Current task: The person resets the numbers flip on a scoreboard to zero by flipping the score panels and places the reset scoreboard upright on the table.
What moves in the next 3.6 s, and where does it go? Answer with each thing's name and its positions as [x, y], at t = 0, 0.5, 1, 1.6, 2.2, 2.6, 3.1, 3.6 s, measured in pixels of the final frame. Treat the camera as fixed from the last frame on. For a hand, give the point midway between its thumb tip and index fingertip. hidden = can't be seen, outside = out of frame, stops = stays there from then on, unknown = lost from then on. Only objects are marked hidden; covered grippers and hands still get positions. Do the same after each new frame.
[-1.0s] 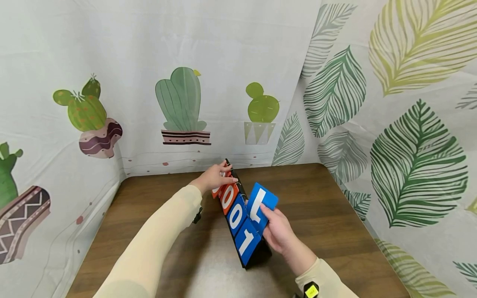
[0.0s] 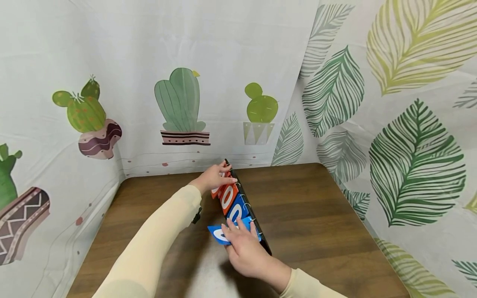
blue scoreboard number card: [227, 233] [233, 242] [243, 239] stops
right hand: [218, 232] [219, 247] [225, 257] [229, 265] [220, 272] [215, 252] [225, 230] [225, 229]

